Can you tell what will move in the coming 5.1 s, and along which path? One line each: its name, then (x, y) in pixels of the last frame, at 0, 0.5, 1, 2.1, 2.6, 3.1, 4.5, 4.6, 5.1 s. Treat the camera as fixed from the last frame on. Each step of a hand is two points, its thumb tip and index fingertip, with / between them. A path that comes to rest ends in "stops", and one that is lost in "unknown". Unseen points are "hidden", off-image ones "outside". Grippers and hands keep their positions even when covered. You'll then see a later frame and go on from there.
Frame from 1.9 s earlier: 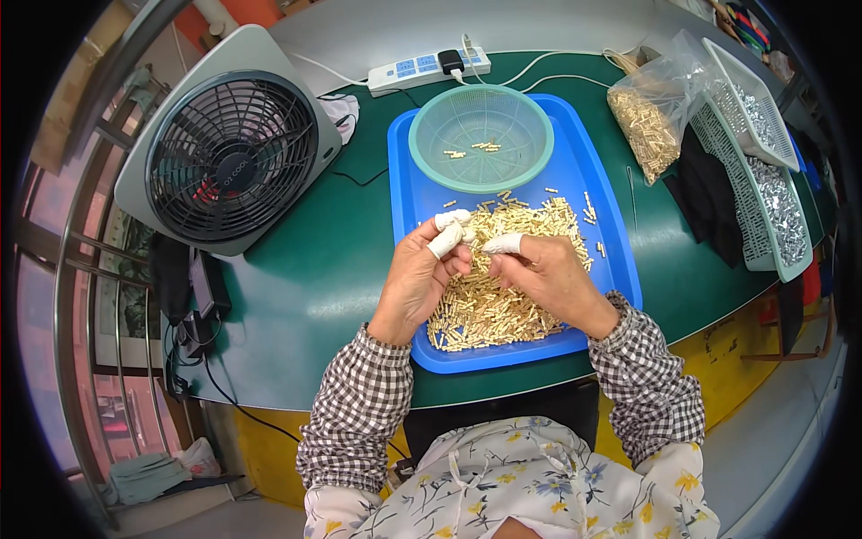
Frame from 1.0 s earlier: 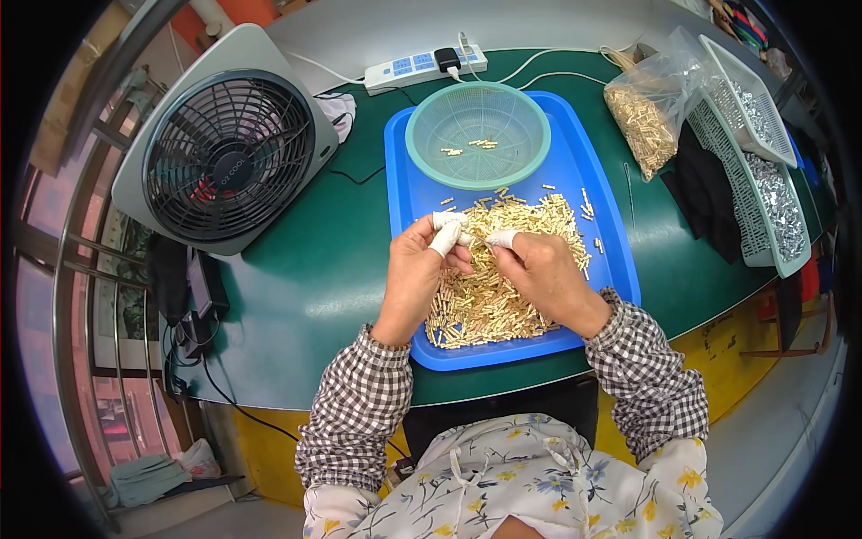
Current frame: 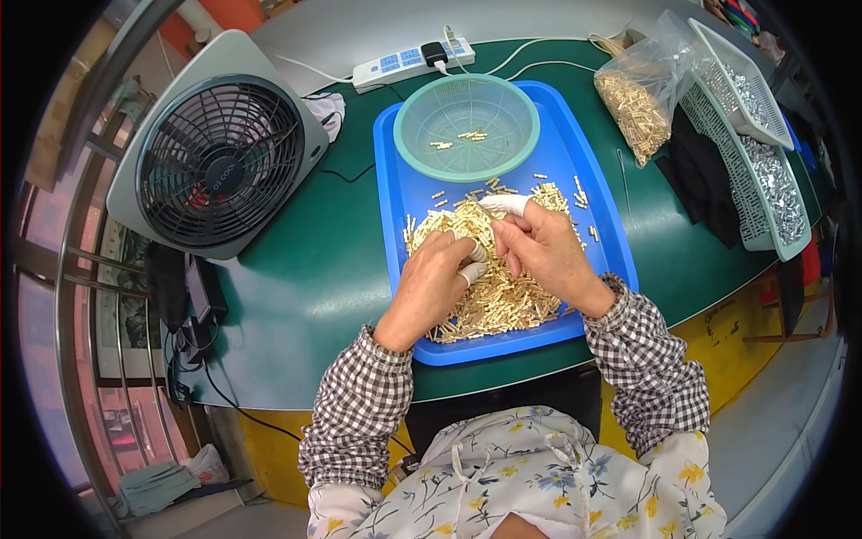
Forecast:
thin metal needle: (486, 214) (476, 229) (474, 231) (468, 223) (500, 182) (493, 118) (485, 211) (480, 220) (470, 236)
small brass tube: (481, 209) hidden hidden hidden (499, 180) hidden hidden hidden hidden
small brass tube: hidden (461, 225) (460, 226) (458, 220) (489, 173) hidden hidden hidden hidden
small brass tube: hidden hidden hidden hidden hidden hidden (472, 229) (465, 223) (450, 221)
left hand: (478, 267)/(471, 257) (449, 224)/(453, 216) (444, 223)/(456, 218) (448, 228)/(454, 220) (446, 222)/(448, 209) (469, 268)/(468, 254) (465, 247)/(463, 240) (460, 232)/(463, 229) (430, 218)/(442, 209)
right hand: (499, 230)/(484, 209) (497, 242)/(483, 223) (493, 247)/(481, 227) (484, 258)/(471, 233) (515, 196)/(499, 182) (505, 107)/(502, 105) (495, 221)/(489, 232) (496, 227)/(489, 235) (485, 244)/(478, 243)

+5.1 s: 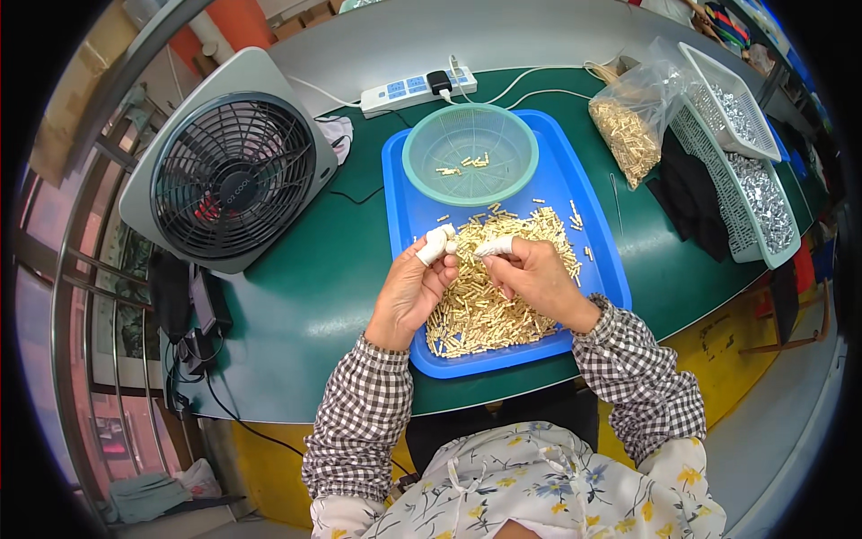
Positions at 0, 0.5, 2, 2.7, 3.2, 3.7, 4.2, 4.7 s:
thin metal needle: (474, 256) (474, 253) (484, 238) (474, 252) (472, 254) (470, 247) (514, 197) (498, 148)
small brass tube: (455, 243) (462, 246) (481, 234) hidden hidden hidden (515, 199) hidden
small brass tube: hidden hidden hidden (455, 243) (457, 248) (461, 244) (504, 192) (490, 155)
left hand: (437, 239)/(448, 231) (442, 242)/(452, 237) (460, 292)/(456, 282) (444, 241)/(452, 237) (450, 246)/(457, 243) (455, 248)/(458, 237) (449, 240)/(447, 221) (458, 245)/(462, 230)
right hand: (488, 264)/(481, 263) (488, 263)/(481, 263) (495, 249)/(483, 244) (490, 264)/(478, 254) (490, 267)/(481, 257) (489, 270)/(475, 258) (527, 207)/(513, 200) (508, 142)/(499, 138)

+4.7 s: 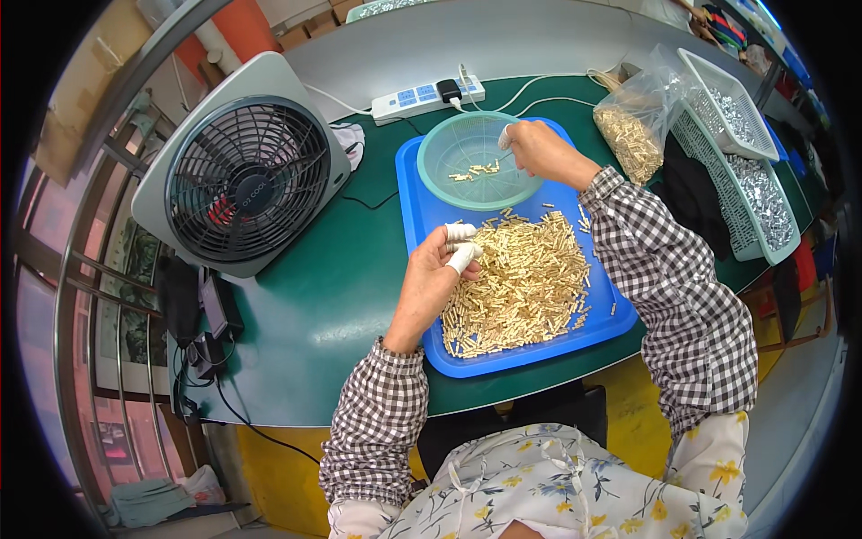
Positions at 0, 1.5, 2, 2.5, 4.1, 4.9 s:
thin metal needle: (505, 156) (601, 224) (614, 231) (613, 236) (585, 277) (510, 237)
left hand: (470, 250)/(472, 235) (211, 267)/(211, 255) (210, 270)/(205, 267) (197, 269)/(195, 267) (527, 282)/(531, 271) (500, 256)/(499, 250)
right hand: (514, 150)/(505, 147) (625, 227)/(613, 222) (632, 234)/(622, 230) (630, 241)/(619, 235) (593, 285)/(589, 284) (521, 242)/(509, 236)

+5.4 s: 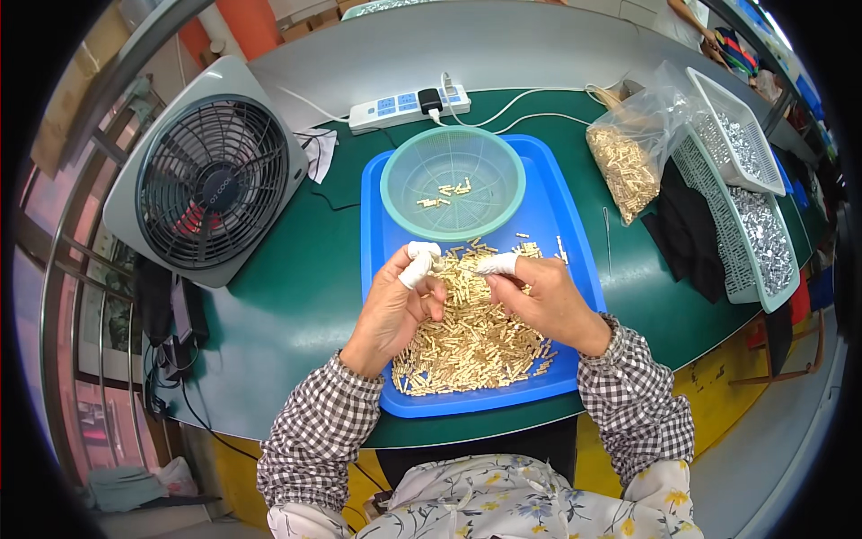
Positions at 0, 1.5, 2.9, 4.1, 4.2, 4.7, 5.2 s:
small brass tube: (439, 263) (467, 280) (458, 273) (467, 277) (476, 273) stops
left hand: (429, 261)/(439, 258) (457, 279)/(467, 271) (440, 268)/(454, 262) (452, 288)/(452, 264) (443, 298)/(444, 281) (450, 309)/(451, 301) (445, 305)/(449, 293)

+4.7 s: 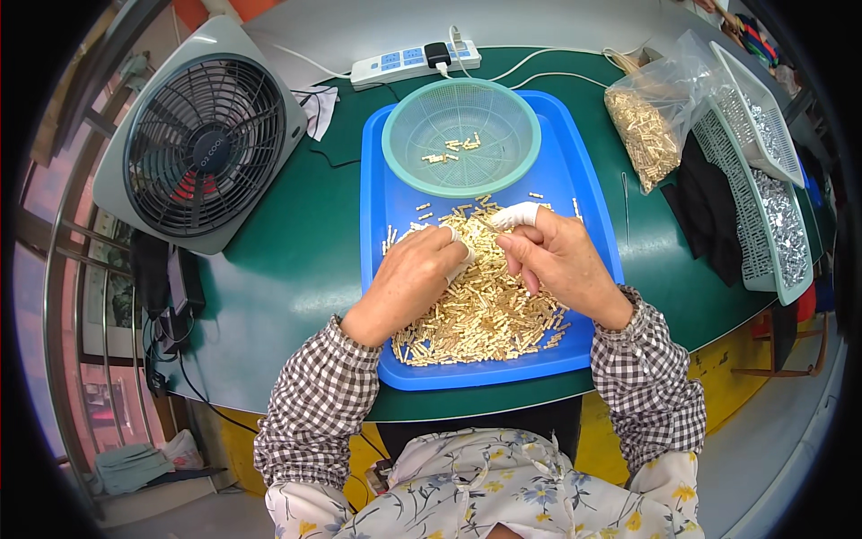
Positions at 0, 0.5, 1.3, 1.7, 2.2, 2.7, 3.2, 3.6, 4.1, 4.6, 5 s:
thin metal needle: (490, 230) (492, 232) (490, 232) (490, 232) (483, 240) (481, 245) (478, 228) (479, 229) (483, 235) (487, 222) (509, 134)
small brass tube: (486, 228) (488, 229) (486, 229) (486, 230) hidden hidden hidden hidden hidden hidden (507, 134)
small brass tube: hidden hidden hidden hidden (462, 232) (467, 237) (462, 225) (465, 227) (474, 234) (476, 218) (496, 141)
left hand: (456, 271)/(456, 262) (450, 266)/(454, 254) (453, 271)/(458, 261) (453, 270)/(458, 260) (445, 227)/(456, 225) (454, 236)/(460, 234) (450, 229)/(457, 225) (454, 232)/(458, 224) (467, 247)/(467, 229) (462, 215)/(467, 208) (486, 152)/(491, 149)
right hand: (504, 243)/(498, 236) (505, 243)/(496, 234) (503, 245)/(498, 238) (503, 245)/(498, 239) (500, 255)/(493, 247) (498, 256)/(494, 249) (508, 253)/(485, 232) (507, 250)/(488, 239) (507, 251)/(489, 240) (507, 232)/(486, 222) (520, 128)/(501, 124)

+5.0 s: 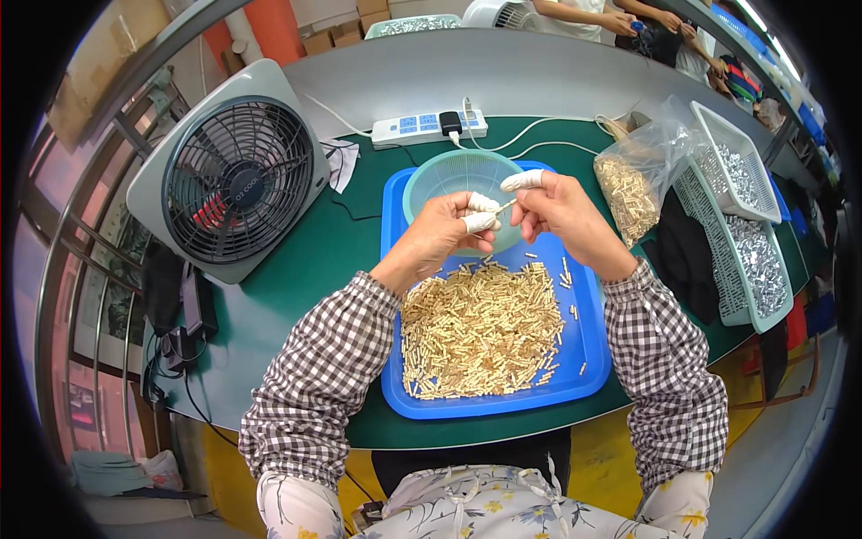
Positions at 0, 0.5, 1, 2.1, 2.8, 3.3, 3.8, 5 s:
thin metal needle: (510, 203) (507, 169) (505, 179) (496, 206) (516, 193) (514, 242) (518, 253) (508, 283)
small brass tube: (509, 203) (495, 175) (492, 192) (493, 206) hidden hidden hidden hidden
small brass tube: (500, 209) (491, 186) (482, 194) (487, 206) hidden hidden hidden hidden
left hand: (491, 218)/(495, 215) (492, 197)/(496, 192) (475, 203)/(474, 204) (486, 207)/(488, 209) (479, 203)/(478, 191) (505, 246)/(504, 238) (490, 302)/(488, 289) (470, 312)/(468, 305)
right hand: (520, 199)/(505, 195) (517, 173)/(515, 172) (514, 185)/(511, 180) (503, 209)/(504, 216) (535, 193)/(532, 211) (522, 246)/(519, 260) (525, 269)/(520, 275) (519, 290)/(514, 289)

